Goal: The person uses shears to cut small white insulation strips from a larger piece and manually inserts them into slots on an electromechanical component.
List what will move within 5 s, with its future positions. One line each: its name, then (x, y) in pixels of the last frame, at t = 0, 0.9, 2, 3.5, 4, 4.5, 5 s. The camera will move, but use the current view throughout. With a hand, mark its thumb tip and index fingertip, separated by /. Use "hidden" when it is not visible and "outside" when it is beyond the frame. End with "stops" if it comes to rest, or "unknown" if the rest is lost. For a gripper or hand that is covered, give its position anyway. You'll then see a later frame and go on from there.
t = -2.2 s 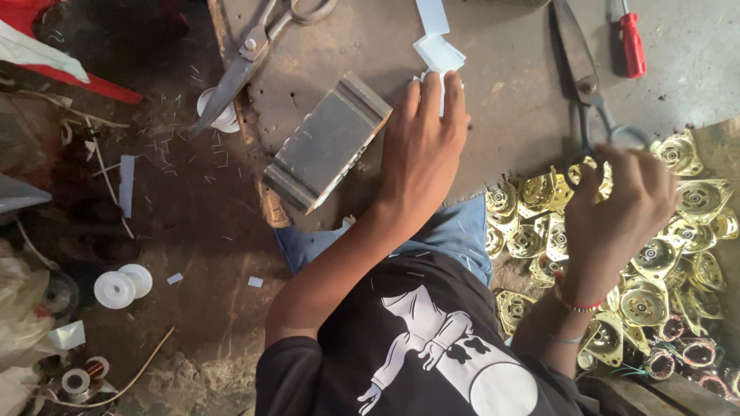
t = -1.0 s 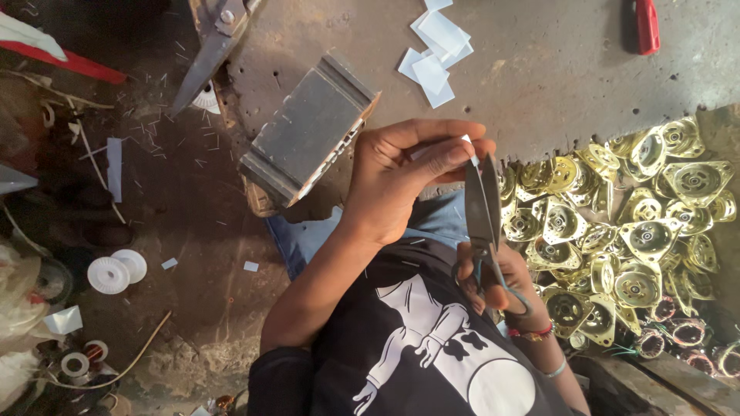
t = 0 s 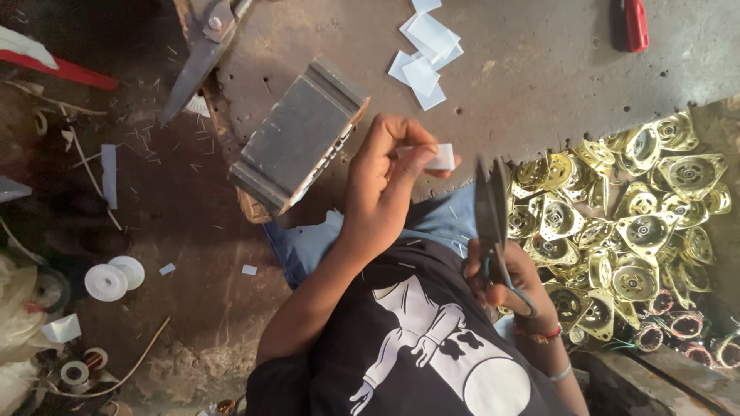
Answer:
blue-handled shears: (494, 237) (470, 250) (593, 71) (582, 70) stops
grey metal stator block: (299, 138) (299, 138) (299, 138) (299, 138) (299, 138) (313, 161) (343, 120)
white insulation strip: (436, 157) (445, 173) (431, 196) (404, 226) (413, 206) (396, 197) hidden
left hand: (432, 141)/(430, 140) (436, 174)/(448, 155) (425, 197)/(431, 202) (398, 233)/(385, 224) (245, 189)/(208, 143) (272, 145)/(277, 174) (313, 112)/(325, 118)
right hand: (500, 297)/(473, 272) (485, 311)/(458, 283) (556, 159)/(560, 145) (406, 246)/(406, 220) (410, 212)/(428, 195) (400, 203)/(412, 197) (359, 175)/(370, 170)

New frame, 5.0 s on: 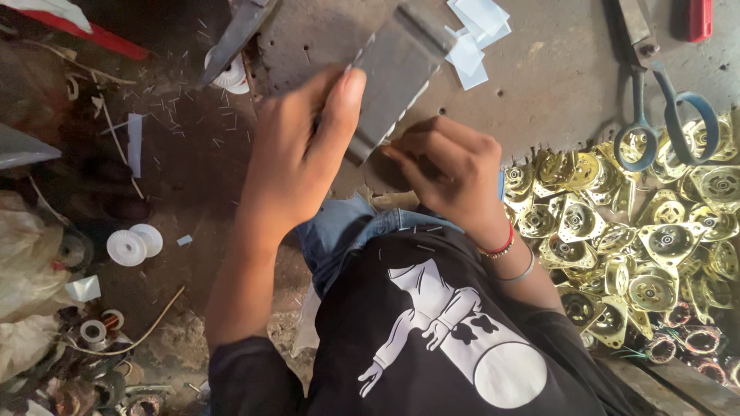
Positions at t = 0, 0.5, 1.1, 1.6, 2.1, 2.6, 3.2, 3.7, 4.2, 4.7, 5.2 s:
blue-handled shears: (646, 51) (646, 51) (646, 51) (646, 51) (646, 51) (646, 51) (593, 151) (596, 167) (612, 99) (635, 54) (635, 54)
grey metal stator block: (387, 83) (366, 100) (349, 112) (352, 107) (359, 91) (344, 95) stops
white insulation strip: (466, 54) (466, 54) (466, 54) (466, 54) (466, 54) (466, 54) (481, 77) (483, 113) (479, 129) (495, 230) (459, 201)
left hand: (353, 77)/(362, 87) (313, 111)/(336, 119) (288, 150)/(313, 98) (293, 139)/(304, 85) (301, 101)/(313, 134) (334, 156)/(309, 131) (463, 76)/(487, 20) (471, 111)/(482, 88) (471, 127)/(472, 115) (474, 215)/(477, 208) (436, 198)/(447, 189)
right hand: (390, 151)/(402, 146) (383, 148)/(390, 141) (387, 148)/(414, 140) (375, 135)/(403, 127) (395, 158)/(418, 159) (648, 147)/(650, 139) (547, 203)/(590, 170) (545, 209)/(537, 198) (602, 166)/(614, 139) (502, 210)/(479, 215) (477, 204)/(479, 186)

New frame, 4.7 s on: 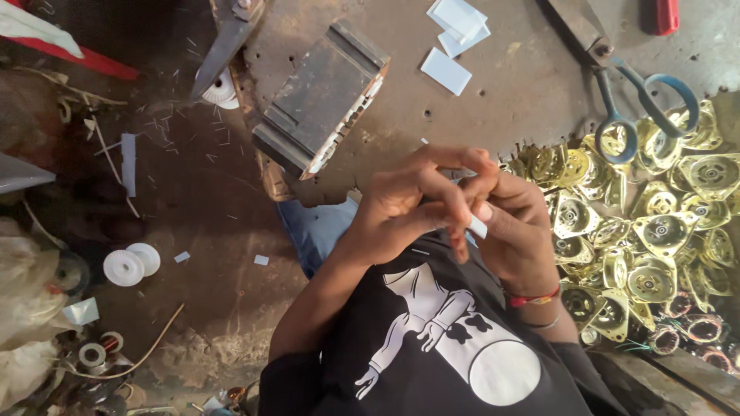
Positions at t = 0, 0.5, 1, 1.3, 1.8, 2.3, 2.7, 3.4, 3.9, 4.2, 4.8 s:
white insulation strip: (476, 225) (442, 199) (423, 211) (417, 207) (356, 133) (368, 145) (357, 135) hidden hidden hidden hidden
left hand: (456, 212)/(458, 205) (420, 198)/(430, 188) (428, 236)/(408, 213) (410, 207)/(395, 200) (232, 186)/(225, 137) (277, 188)/(279, 97) (282, 182)/(281, 91) (270, 180)/(280, 94) (289, 190)/(273, 87) (261, 216)/(193, 170) (447, 93)/(475, 41)
right hand: (485, 206)/(463, 213) (462, 203)/(463, 184) (448, 208)/(439, 197) (406, 220)/(409, 200) (369, 143)/(371, 135) (354, 170)/(374, 133) (359, 148)/(368, 133) (349, 127)/(383, 127) (348, 137)/(378, 140) (499, 162)/(513, 143) (630, 165)/(637, 133)

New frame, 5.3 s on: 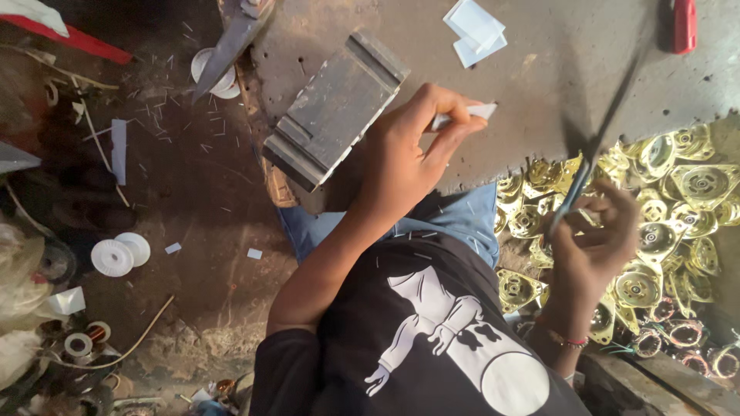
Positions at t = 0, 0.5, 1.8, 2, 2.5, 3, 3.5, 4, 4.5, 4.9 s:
blue-handled shears: (590, 156) (482, 231) (502, 234) (482, 234) (479, 233) (479, 231) (478, 232) (474, 229) (594, 73) (594, 73)
white insulation strip: (474, 112) (451, 120) (461, 142) (455, 138) (466, 154) (467, 147) (458, 150) (461, 146) (458, 184) (451, 210)
left hand: (474, 121)/(460, 116) (436, 120)/(453, 101) (455, 142)/(450, 127) (433, 128)/(439, 124) (455, 153)/(464, 132) (457, 150)/(471, 134) (449, 152)/(462, 131) (453, 151)/(467, 130) (446, 188)/(445, 187) (450, 232)/(442, 191)
right hand: (562, 229)/(593, 200) (529, 285)/(466, 240) (493, 292)/(474, 250) (500, 289)/(463, 254) (488, 289)/(463, 256) (461, 281)/(464, 261) (487, 289)/(458, 258) (457, 279)/(457, 253) (606, 146)/(625, 121) (478, 198)/(479, 194)

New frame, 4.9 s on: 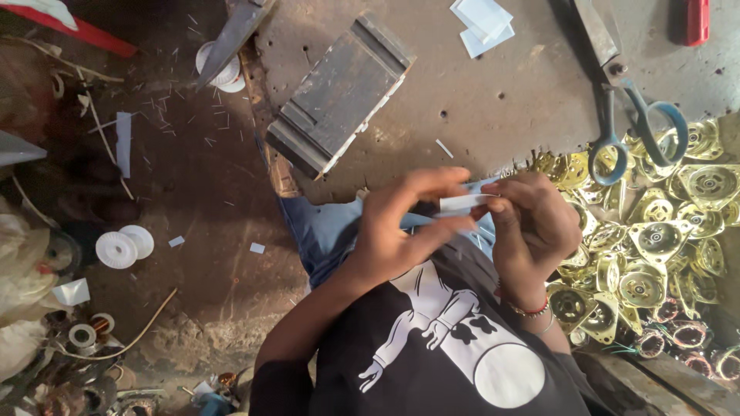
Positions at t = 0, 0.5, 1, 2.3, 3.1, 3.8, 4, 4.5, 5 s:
blue-handled shears: (614, 70) (614, 70) (614, 70) (614, 70) (614, 70) (614, 70) (613, 86) (611, 138) (615, 156)
white insulation strip: (461, 203) (476, 216) (421, 152) (381, 107) hidden hidden hidden hidden hidden
white insulation strip: (483, 16) (483, 16) (483, 16) (483, 16) (483, 11) (451, 25) (440, 20) (440, 37) (537, 145)
white insulation strip: (488, 38) (488, 38) (488, 38) (488, 38) (488, 38) (488, 38) (488, 38) (482, 43) (475, 52)
left hand: (459, 225)/(453, 184) (461, 251)/(462, 227) (388, 230)/(369, 214) (311, 54)/(328, 45) (314, 42)/(316, 34) (469, 137)/(478, 96) (477, 67)/(456, 9) (454, 65)/(472, 19) (508, 143)/(522, 112)
right hand: (488, 193)/(490, 188) (499, 209)/(493, 199) (424, 165)/(440, 150) (399, 105)/(412, 105) (447, 63)/(456, 38) (623, 142)/(624, 127) (590, 169)/(607, 144) (573, 197)/(598, 180) (568, 204)/(580, 184)

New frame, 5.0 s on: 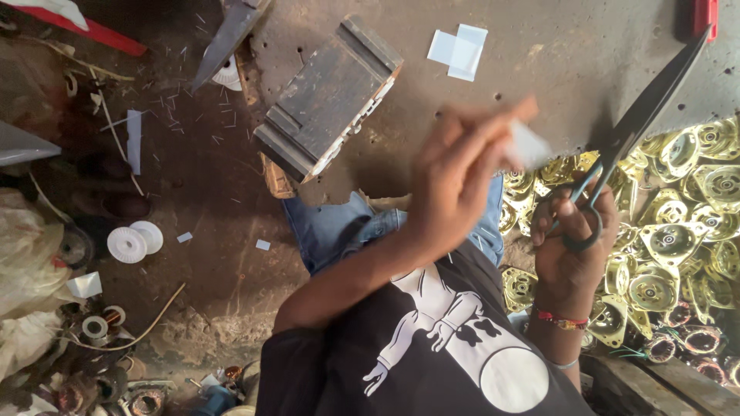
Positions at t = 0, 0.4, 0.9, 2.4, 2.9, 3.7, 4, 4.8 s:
blue-handled shears: (609, 156) (575, 198) (505, 235) (515, 232) (488, 232) (489, 239) (485, 241) (522, 229)
white insulation strip: (526, 146) (500, 160) (465, 134) (442, 155) (462, 137) (450, 145) (460, 156) (435, 154)
left hand: (501, 144)/(514, 113) (479, 160)/(474, 155) (448, 133)/(468, 111) (436, 149)/(432, 121) (437, 137)/(456, 117) (439, 150)/(447, 129) (450, 158)/(457, 139) (441, 158)/(447, 140)
right hand: (567, 204)/(580, 185) (544, 242)/(529, 226) (548, 293)/(493, 271) (501, 291)/(494, 259) (512, 288)/(475, 268) (513, 295)/(477, 278) (488, 300)/(479, 274) (499, 263)/(512, 221)

